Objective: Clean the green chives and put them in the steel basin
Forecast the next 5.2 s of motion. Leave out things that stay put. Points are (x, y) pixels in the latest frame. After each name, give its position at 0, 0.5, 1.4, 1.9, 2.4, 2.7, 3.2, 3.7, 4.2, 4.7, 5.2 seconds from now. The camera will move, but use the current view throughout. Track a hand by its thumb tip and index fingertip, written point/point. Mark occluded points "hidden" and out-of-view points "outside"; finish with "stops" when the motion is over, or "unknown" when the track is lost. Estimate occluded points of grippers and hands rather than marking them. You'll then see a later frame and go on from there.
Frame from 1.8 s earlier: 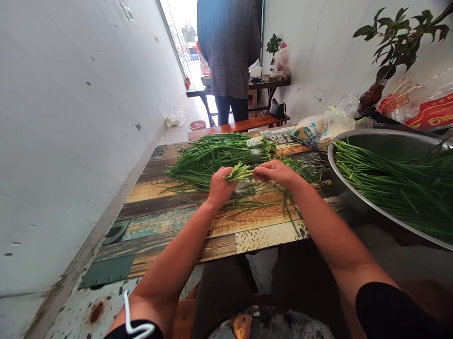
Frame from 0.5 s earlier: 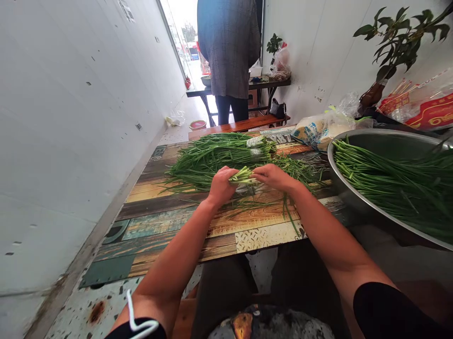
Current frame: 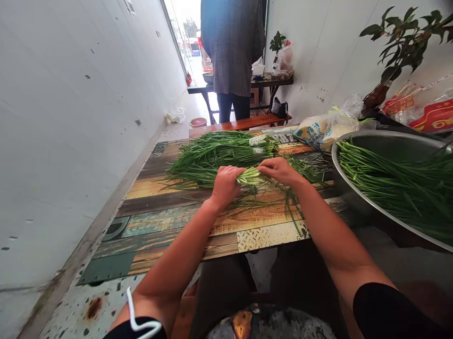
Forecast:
handful of green chives: (243, 177) (231, 168) (238, 174) (236, 172) (239, 175) (235, 172) (237, 173) (238, 173) (237, 173) (236, 172) (235, 170)
left hand: (239, 179)/(247, 174) (231, 170)/(235, 165) (238, 176)/(242, 179) (238, 174)/(239, 178) (239, 179)/(245, 176) (237, 176)/(243, 177) (239, 177)/(242, 180) (239, 177)/(243, 178) (239, 177)/(240, 182) (239, 176)/(241, 178) (238, 173)/(241, 169)
right hand: (255, 170)/(258, 176) (263, 165)/(261, 167) (254, 174)/(249, 172) (253, 171)/(251, 173) (252, 169)/(255, 178) (261, 153)/(261, 165) (251, 165)/(250, 168) (260, 155)/(261, 163) (252, 170)/(249, 170) (261, 161)/(262, 162) (259, 172)/(257, 174)

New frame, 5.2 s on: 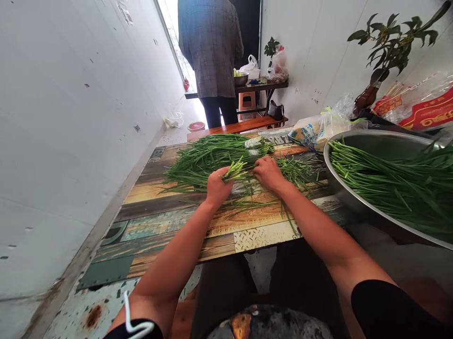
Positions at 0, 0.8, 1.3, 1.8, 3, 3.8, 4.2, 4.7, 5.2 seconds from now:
left hand: (234, 174)/(237, 170) (233, 176)/(236, 173) (232, 177)/(237, 174) (234, 177)/(236, 174) (240, 175)/(236, 180) (239, 176)/(235, 179) (240, 176)/(235, 180) (240, 177)/(236, 181) (235, 172)/(235, 174)
right hand: (255, 173)/(253, 175) (255, 175)/(253, 175) (257, 172)/(257, 173) (248, 172)/(247, 174) (253, 158)/(261, 167) (253, 168)/(247, 167) (253, 171)/(251, 166) (256, 160)/(253, 167) (262, 152)/(261, 161)

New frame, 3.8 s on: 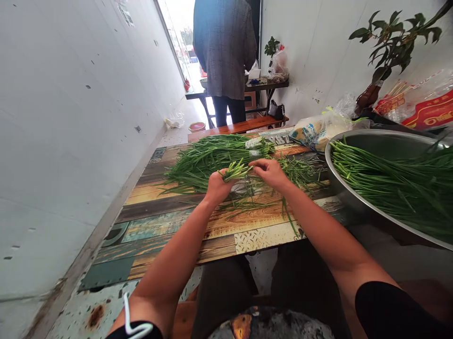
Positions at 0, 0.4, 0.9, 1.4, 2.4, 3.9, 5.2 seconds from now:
handful of green chives: (232, 171) (232, 172) (232, 173) (230, 171) (220, 169) (231, 171) (232, 172)
left hand: (240, 176)/(236, 180) (241, 177)/(236, 181) (241, 177)/(236, 182) (236, 173)/(235, 174) (225, 167)/(224, 167) (235, 175)/(236, 175) (235, 175)/(236, 174)
right hand: (254, 168)/(248, 167) (254, 171)/(252, 167) (257, 161)/(254, 168) (263, 153)/(262, 161) (270, 169)/(270, 169) (254, 162)/(255, 169) (250, 173)/(248, 176)

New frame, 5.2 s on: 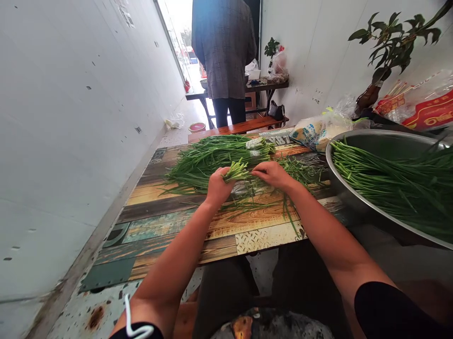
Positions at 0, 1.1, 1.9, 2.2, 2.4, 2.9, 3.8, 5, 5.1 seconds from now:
right hand: (251, 174)/(249, 176) (259, 160)/(265, 168) (250, 171)/(249, 172) (249, 168)/(248, 167) (241, 174)/(243, 177) (265, 154)/(267, 158) (251, 160)/(251, 165) (272, 170)/(272, 170) (271, 169)/(271, 169)

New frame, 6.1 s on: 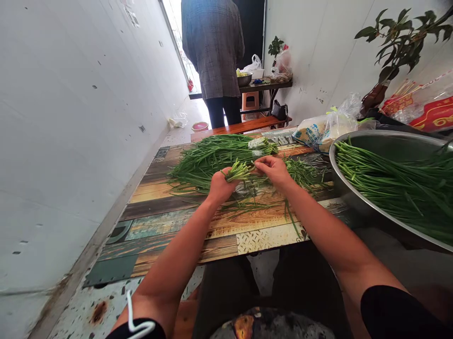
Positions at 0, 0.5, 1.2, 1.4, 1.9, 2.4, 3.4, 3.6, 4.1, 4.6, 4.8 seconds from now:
handful of green chives: (235, 171) (235, 172) (234, 173) (234, 171) (235, 172) (229, 171) (225, 168) (237, 177) (221, 167) (214, 172) (211, 171)
left hand: (242, 177)/(239, 179) (244, 177)/(239, 180) (244, 180)/(241, 181) (241, 180)/(240, 182) (245, 178)/(240, 180) (241, 177)/(239, 182) (238, 171)/(238, 174) (242, 182)/(242, 184) (229, 167)/(228, 169) (220, 166)/(219, 163) (212, 163)/(210, 162)
right hand: (255, 160)/(257, 162) (251, 171)/(251, 172) (245, 170)/(247, 173) (258, 157)/(258, 159) (249, 168)/(252, 176) (254, 169)/(253, 173) (249, 168)/(251, 173) (244, 171)/(247, 173) (269, 176)/(270, 170) (271, 164)/(271, 163) (264, 162)/(262, 161)

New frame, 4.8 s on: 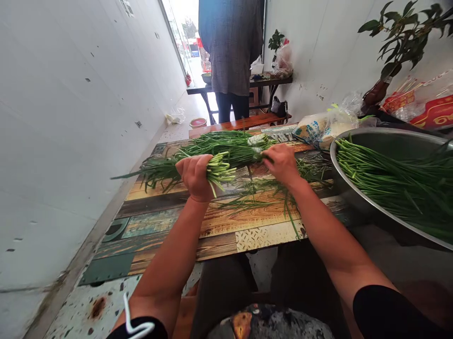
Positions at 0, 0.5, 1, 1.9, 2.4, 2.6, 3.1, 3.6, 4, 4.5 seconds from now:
handful of green chives: (210, 169) (214, 169) (215, 166) (225, 166) (227, 167) (227, 167) (224, 165) (230, 170) stops
left hand: (211, 160)/(209, 159) (214, 164)/(214, 158) (216, 164)/(214, 157) (239, 173)/(236, 171) (240, 175)/(237, 172) (240, 176)/(237, 174) (237, 171)/(236, 173) (244, 177)/(238, 181) (243, 179)/(238, 181) (240, 178)/(237, 180)
right hand: (264, 159)/(262, 158) (265, 173)/(266, 172) (261, 160)/(260, 161) (256, 159)/(256, 158) (246, 169)/(248, 169) (243, 169)/(249, 171) (246, 168)/(249, 172) (242, 171)/(243, 174) (239, 174)/(244, 176) (255, 158)/(258, 168)

